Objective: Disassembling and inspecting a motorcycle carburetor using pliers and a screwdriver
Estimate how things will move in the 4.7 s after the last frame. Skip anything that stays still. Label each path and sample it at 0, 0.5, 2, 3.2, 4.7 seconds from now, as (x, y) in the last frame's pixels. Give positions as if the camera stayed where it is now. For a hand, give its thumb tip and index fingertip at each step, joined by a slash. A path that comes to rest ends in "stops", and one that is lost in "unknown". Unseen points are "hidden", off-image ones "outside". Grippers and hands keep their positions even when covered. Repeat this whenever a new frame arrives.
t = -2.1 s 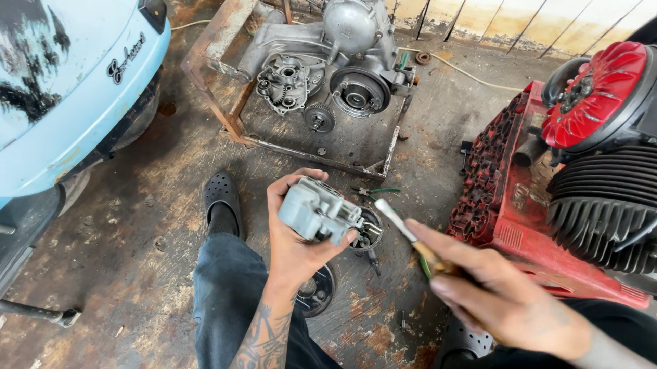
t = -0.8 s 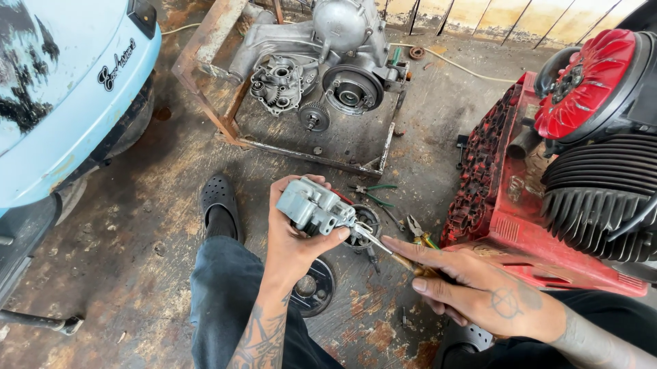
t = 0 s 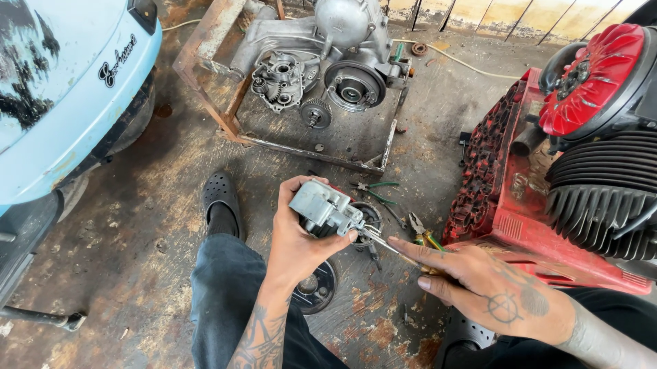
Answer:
grey metal carburetor: (323, 210) (330, 212) (336, 216) (314, 204) (322, 213)
amber-handled flathead screwdriver: (426, 270) (428, 272) (430, 275) (471, 225) (451, 272)
left hand: (354, 238)/(318, 182) (356, 242)/(322, 184) (356, 243)/(329, 187) (341, 227)/(312, 188) (353, 238)/(313, 185)
right hand: (430, 286)/(395, 243) (435, 289)/(397, 244) (434, 287)/(395, 246) (485, 243)/(454, 220) (456, 265)/(429, 265)

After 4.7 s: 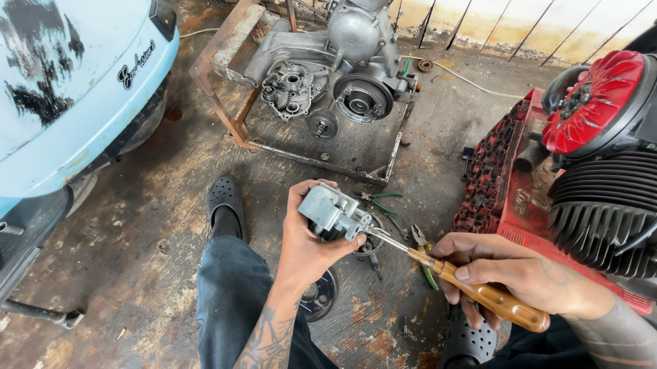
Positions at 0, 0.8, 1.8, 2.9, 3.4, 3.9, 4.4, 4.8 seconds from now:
amber-handled flathead screwdriver: (457, 278) (455, 275) (447, 270) (445, 256) (439, 263) (440, 257) (438, 259) (433, 267)
right hand: (463, 271)/(436, 270) (463, 271)/(436, 270) (451, 282)/(448, 272) (443, 258)/(447, 277) (444, 268)/(431, 277) (461, 288)/(442, 261) (451, 281)/(443, 260) (458, 293)/(439, 268)

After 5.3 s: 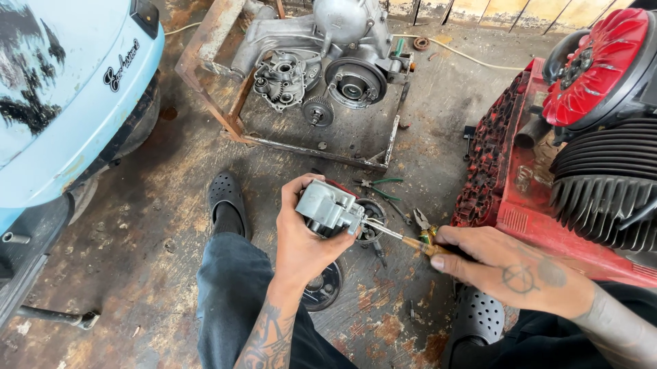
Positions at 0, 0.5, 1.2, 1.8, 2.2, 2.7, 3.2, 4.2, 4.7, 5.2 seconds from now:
amber-handled flathead screwdriver: (431, 251) (435, 255) (436, 250) (437, 249) (438, 249) (439, 250) (439, 248) (438, 237) stops
right hand: (445, 268)/(441, 241) (458, 275)/(440, 260) (457, 279)/(444, 250) (464, 275)/(444, 248) (439, 268)/(456, 241) (440, 269)/(460, 254) (447, 270)/(455, 250) (468, 268)/(445, 238) (458, 269)/(447, 240) (454, 263)/(452, 238)

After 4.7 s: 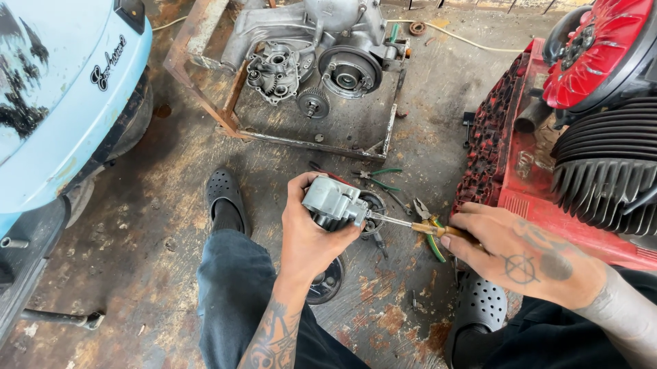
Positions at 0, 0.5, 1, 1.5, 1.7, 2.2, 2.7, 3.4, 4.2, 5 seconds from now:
grey metal carburetor: (334, 204) (335, 204) (337, 204) (338, 205) (337, 205) (341, 206) (344, 206) (375, 218) (383, 216) (314, 210)
amber-handled flathead screwdriver: (439, 231) (441, 232) (442, 233) (444, 232) (443, 230) (445, 233) (444, 231) (426, 214) (424, 220) (394, 194)
left hand: (357, 225)/(323, 180) (359, 226)/(324, 180) (361, 226)/(325, 180) (360, 227)/(327, 181) (360, 227)/(326, 182) (363, 229)/(330, 183) (367, 231)/(333, 182) (409, 243)/(368, 199) (416, 239)/(374, 198) (353, 222)/(310, 197)
right hand: (460, 260)/(449, 232) (456, 254)/(454, 229) (455, 260)/(455, 227) (452, 255)/(454, 232) (458, 254)/(458, 239) (469, 265)/(448, 235) (465, 259)/(453, 231) (420, 232)/(423, 226) (425, 233)/(433, 229) (396, 205)/(409, 211)

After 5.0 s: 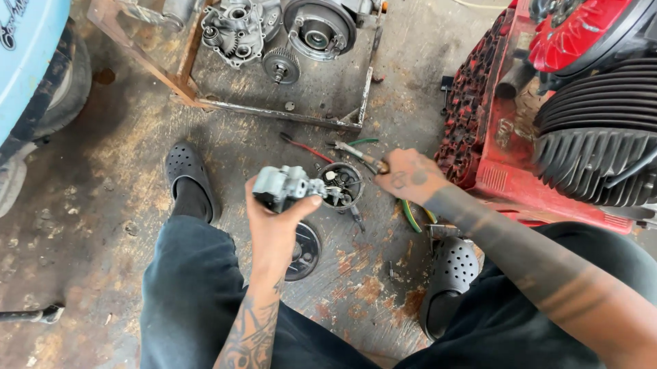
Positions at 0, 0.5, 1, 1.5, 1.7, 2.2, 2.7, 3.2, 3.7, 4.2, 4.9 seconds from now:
grey metal carburetor: (288, 189) (275, 183) (264, 180) (285, 176) (300, 179) (314, 180) (316, 181) (318, 181) (321, 181) (318, 182) (308, 184)
amber-handled flathead screwdriver: (376, 165) (363, 170) (396, 160) (451, 236) (449, 240) (441, 222) (438, 219) (440, 218) (439, 218) (437, 221) (424, 218)
left hand: (332, 200)/(283, 173) (318, 198)/(273, 178) (300, 197)/(262, 167) (322, 203)/(275, 154) (339, 204)/(290, 156) (351, 207)/(302, 153) (352, 207)/(302, 152) (353, 206)/(303, 154) (354, 207)/(306, 154) (351, 204)/(302, 154) (338, 205)/(293, 157)
right hand: (378, 177)/(391, 182) (363, 180)/(373, 175) (390, 161)/(389, 168) (450, 227)/(437, 246) (441, 235)/(438, 255) (446, 238)/(438, 214) (442, 234)/(433, 212) (442, 233)/(430, 216) (442, 233)/(435, 211) (452, 237)/(444, 214) (433, 235)/(432, 214)

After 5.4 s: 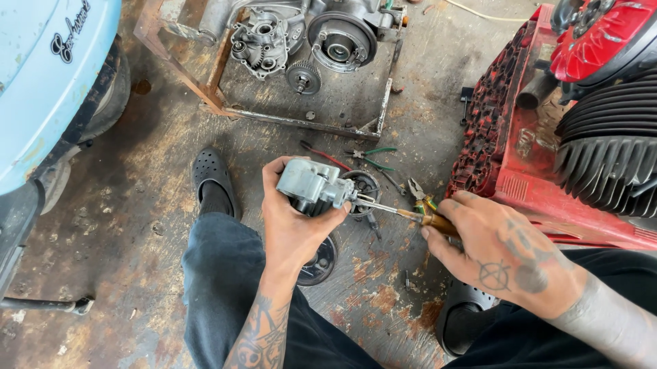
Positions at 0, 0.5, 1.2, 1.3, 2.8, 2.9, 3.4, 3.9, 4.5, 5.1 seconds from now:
amber-handled flathead screwdriver: (431, 220) (442, 232) (423, 210) (427, 210) (437, 227) (437, 227) (429, 235) (433, 233) (429, 227) (432, 236)
right hand: (436, 238)/(439, 220) (440, 229)/(459, 253) (428, 225)/(435, 225) (433, 221)/(454, 238) (442, 230)/(448, 259) (442, 230)/(451, 260) (437, 242)/(449, 264) (443, 233)/(436, 260) (451, 248)/(440, 226) (439, 239)/(454, 267)

